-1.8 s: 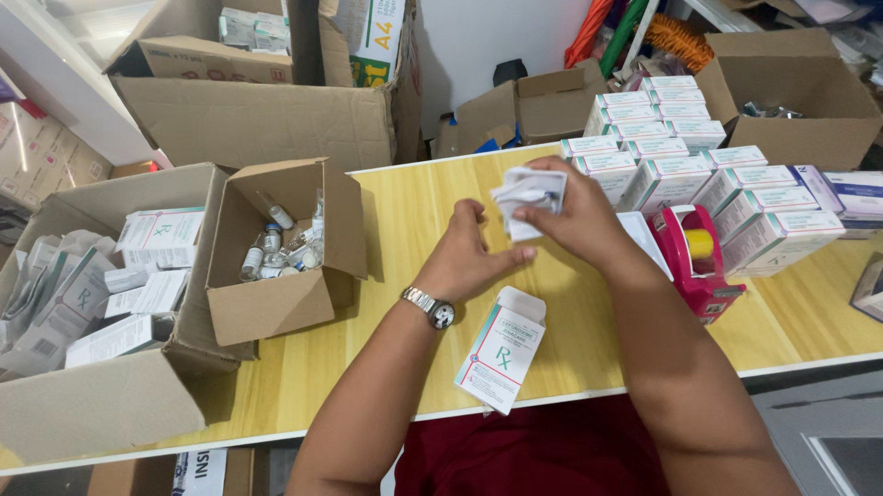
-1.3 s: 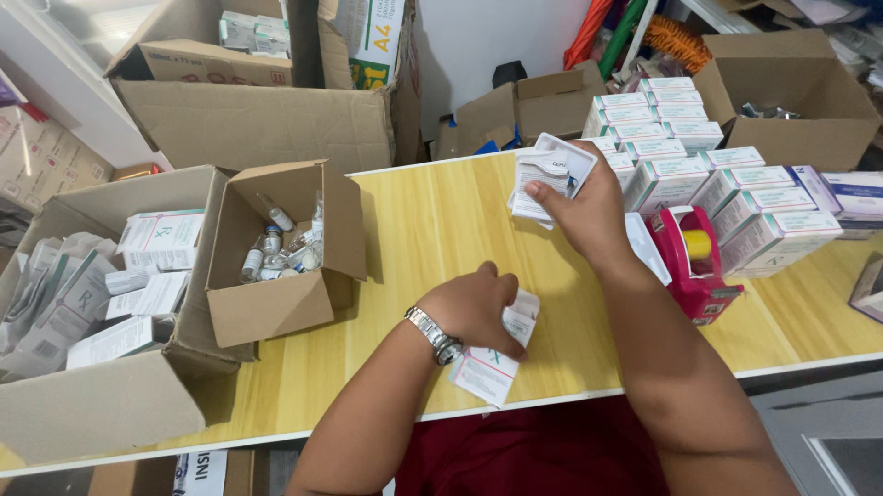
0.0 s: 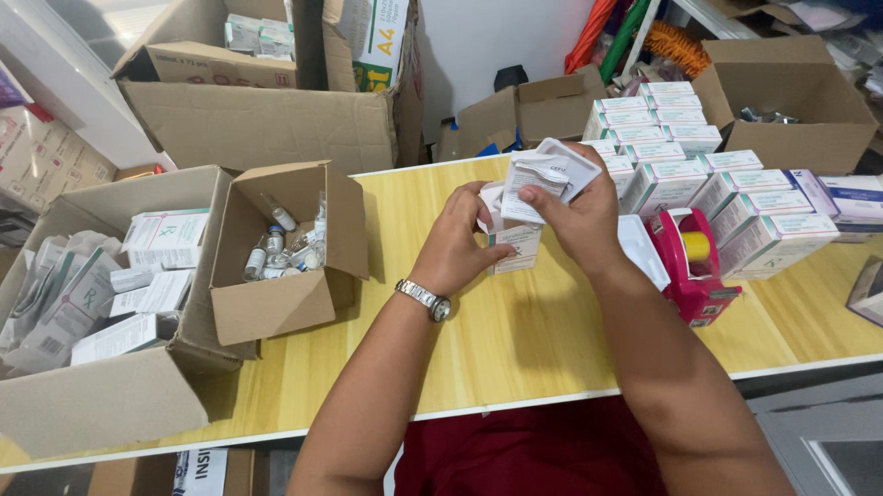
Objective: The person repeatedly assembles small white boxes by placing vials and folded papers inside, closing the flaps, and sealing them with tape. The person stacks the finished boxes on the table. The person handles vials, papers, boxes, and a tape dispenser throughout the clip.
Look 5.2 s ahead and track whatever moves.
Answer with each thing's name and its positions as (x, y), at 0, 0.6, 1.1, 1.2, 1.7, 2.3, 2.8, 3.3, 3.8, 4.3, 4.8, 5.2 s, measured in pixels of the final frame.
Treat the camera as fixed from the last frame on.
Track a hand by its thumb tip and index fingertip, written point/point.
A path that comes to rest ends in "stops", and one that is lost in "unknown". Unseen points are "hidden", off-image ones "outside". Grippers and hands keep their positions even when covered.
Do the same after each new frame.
white tray with folded leaflet: (545, 180) (529, 190) (521, 194) (523, 194) (523, 198) (520, 210) (514, 208) (516, 214) (512, 211) (508, 213) (503, 219) (498, 221)
left hand: (511, 253)/(483, 218) (511, 256)/(482, 216) (513, 256)/(494, 213) (514, 257)/(495, 214) (504, 230)/(486, 226) (503, 236)/(490, 219) (491, 232)/(486, 198) (500, 237)/(493, 188) stops
right hand: (524, 192)/(548, 153) (515, 206)/(530, 165) (506, 208)/(520, 172) (509, 208)/(530, 168) (508, 221)/(533, 189) (520, 223)/(524, 195) (510, 225)/(523, 194) (521, 211)/(515, 192) (516, 216)/(510, 192) (514, 220)/(506, 198) (513, 224)/(505, 212) (510, 226)/(513, 222)

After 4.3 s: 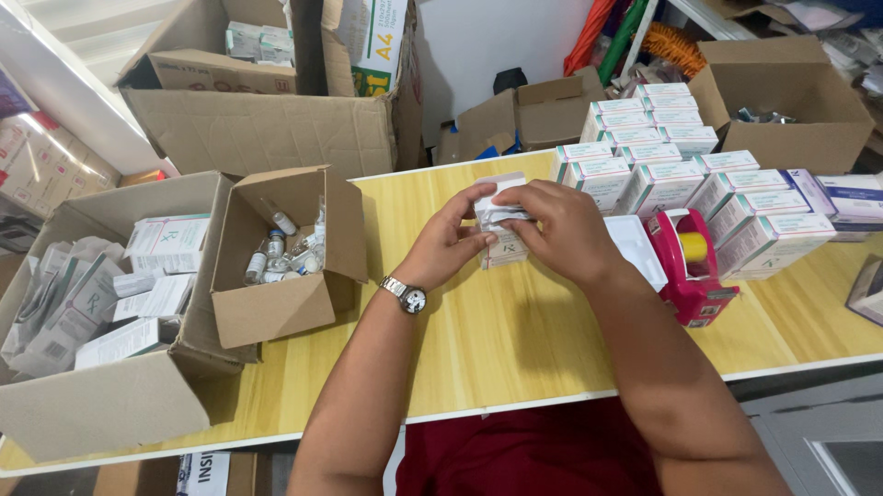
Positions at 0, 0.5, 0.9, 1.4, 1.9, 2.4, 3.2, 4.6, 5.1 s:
left hand: (493, 238)/(493, 189) (494, 241)/(494, 190) (492, 240)/(492, 190) (487, 232)/(485, 216) (479, 229)/(478, 214) (480, 228)/(454, 200) (484, 231)/(489, 212) (697, 327)/(700, 219) (701, 321)/(695, 223)
right hand: (510, 222)/(502, 200) (509, 226)/(501, 214) (506, 228)/(510, 224) (512, 229)/(527, 189) (525, 205)/(535, 160) (504, 224)/(499, 207) (510, 227)/(507, 215) (717, 273)/(701, 278) (725, 274)/(720, 279)

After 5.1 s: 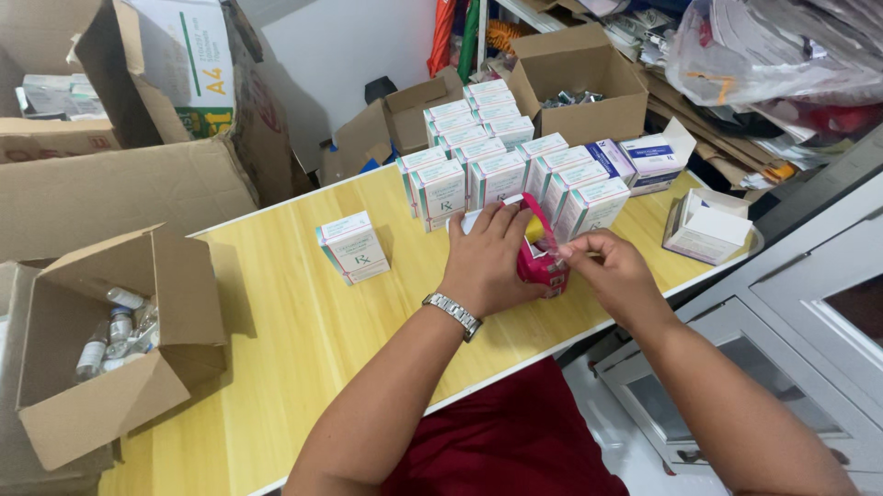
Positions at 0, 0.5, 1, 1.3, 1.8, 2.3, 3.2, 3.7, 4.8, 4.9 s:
strip of clear tape: (555, 249) (561, 272) (559, 281) (566, 294) (398, 263) (329, 228) (357, 232) (349, 239) stops
left hand: (548, 299)/(526, 211) (549, 302)/(527, 217) (546, 300)/(529, 217) (534, 295)/(529, 216) (399, 262)/(395, 255) (308, 229)/(305, 229) (334, 259)/(315, 218) (343, 254)/(338, 226) (348, 247)/(339, 228) (348, 247)/(338, 228)
right hand: (565, 250)/(565, 255) (572, 279)/(565, 282) (566, 281)/(561, 284) (573, 299)/(566, 299) (411, 272)/(409, 265) (347, 230)/(344, 176) (361, 228)/(368, 195) (351, 238)/(355, 204) stops

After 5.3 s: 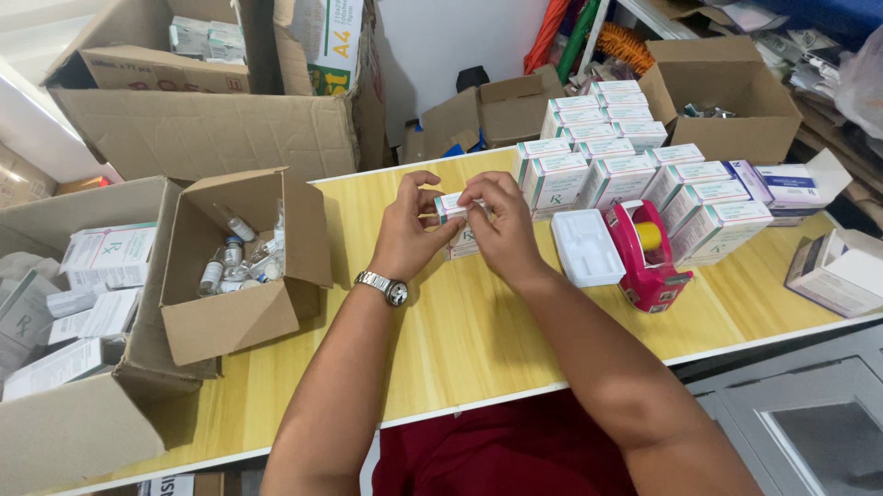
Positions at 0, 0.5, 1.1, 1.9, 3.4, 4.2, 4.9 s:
white Rx medicine box: (458, 225) (459, 222) (466, 222) (517, 149) (524, 137) stops
white plastic vial tray: (588, 245) (588, 245) (588, 245) (588, 245) (567, 236) stops
left hand: (461, 223)/(436, 183) (461, 224)/(434, 182) (457, 233)/(429, 173) (452, 232)/(444, 206) (549, 293)/(550, 259) (552, 279)/(537, 258) (555, 271)/(537, 262)
right hand: (471, 205)/(465, 203) (468, 213)/(464, 200) (470, 207)/(451, 175) (537, 126)/(511, 110) (595, 282)/(585, 262) (580, 269)/(571, 263) (579, 267)/(569, 263)

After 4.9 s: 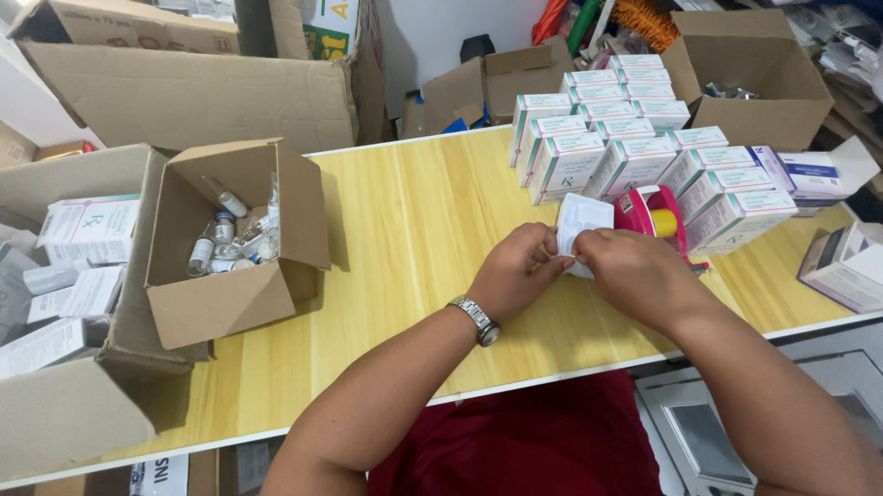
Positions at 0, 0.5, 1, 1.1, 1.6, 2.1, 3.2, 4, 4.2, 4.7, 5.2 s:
white plastic vial tray: (584, 226) (589, 228) (463, 242) (451, 245) (446, 257) (443, 266) (450, 235) (443, 230) (444, 226) (443, 217) (441, 208)
glass ampoule with white label: (230, 203) (230, 203) (230, 203) (230, 203) (211, 202) (210, 167) (440, 237) (436, 239) (436, 237) hidden hidden
left hand: (569, 264)/(550, 254) (565, 267)/(554, 235) (441, 208)/(446, 209) (437, 224)/(439, 212) (436, 205)/(436, 189) (436, 198)/(440, 182) (419, 195)/(418, 197) (420, 188)/(417, 195) (421, 199)/(418, 192) stops
right hand: (595, 261)/(585, 257) (619, 238)/(623, 233) (459, 288)/(458, 278) (431, 292)/(432, 271) (194, 191)/(183, 174) (200, 145)/(205, 135) (427, 213)/(425, 199) (425, 227)/(439, 223) (427, 223)/(444, 221) (251, 189)/(238, 184) (231, 219)/(228, 220)

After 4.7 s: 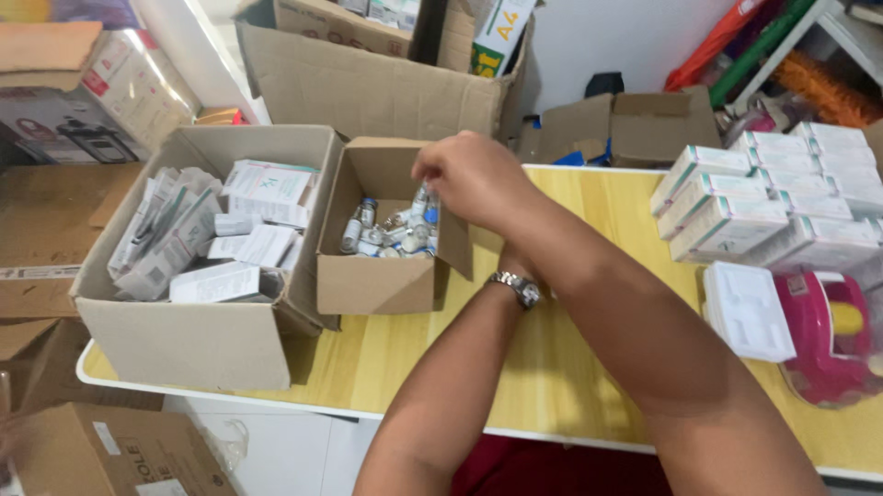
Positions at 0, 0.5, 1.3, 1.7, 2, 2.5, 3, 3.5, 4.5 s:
white plastic vial tray: (584, 248) (586, 239) (581, 247) (582, 247) (582, 245) (579, 263) (580, 265) (579, 267) (564, 285)
blue-capped glass vial: hidden hidden hidden hidden hidden (509, 169) (593, 272) (589, 278) hidden
left hand: (576, 226)/(571, 210) (570, 228)/(566, 215) (568, 231)/(564, 223) (569, 232)/(564, 222) (570, 230)/(562, 223) (570, 230)/(564, 221) (566, 234)/(565, 229) (566, 237)/(564, 230) (558, 227)/(554, 218)
right hand: (436, 186)/(425, 179) (397, 207)/(392, 207) (393, 224)/(377, 210) (396, 219)/(388, 214) (393, 194)/(378, 186) (511, 182)/(512, 160) (593, 265)/(588, 252) (591, 270)/(590, 258) (477, 217)/(473, 210)

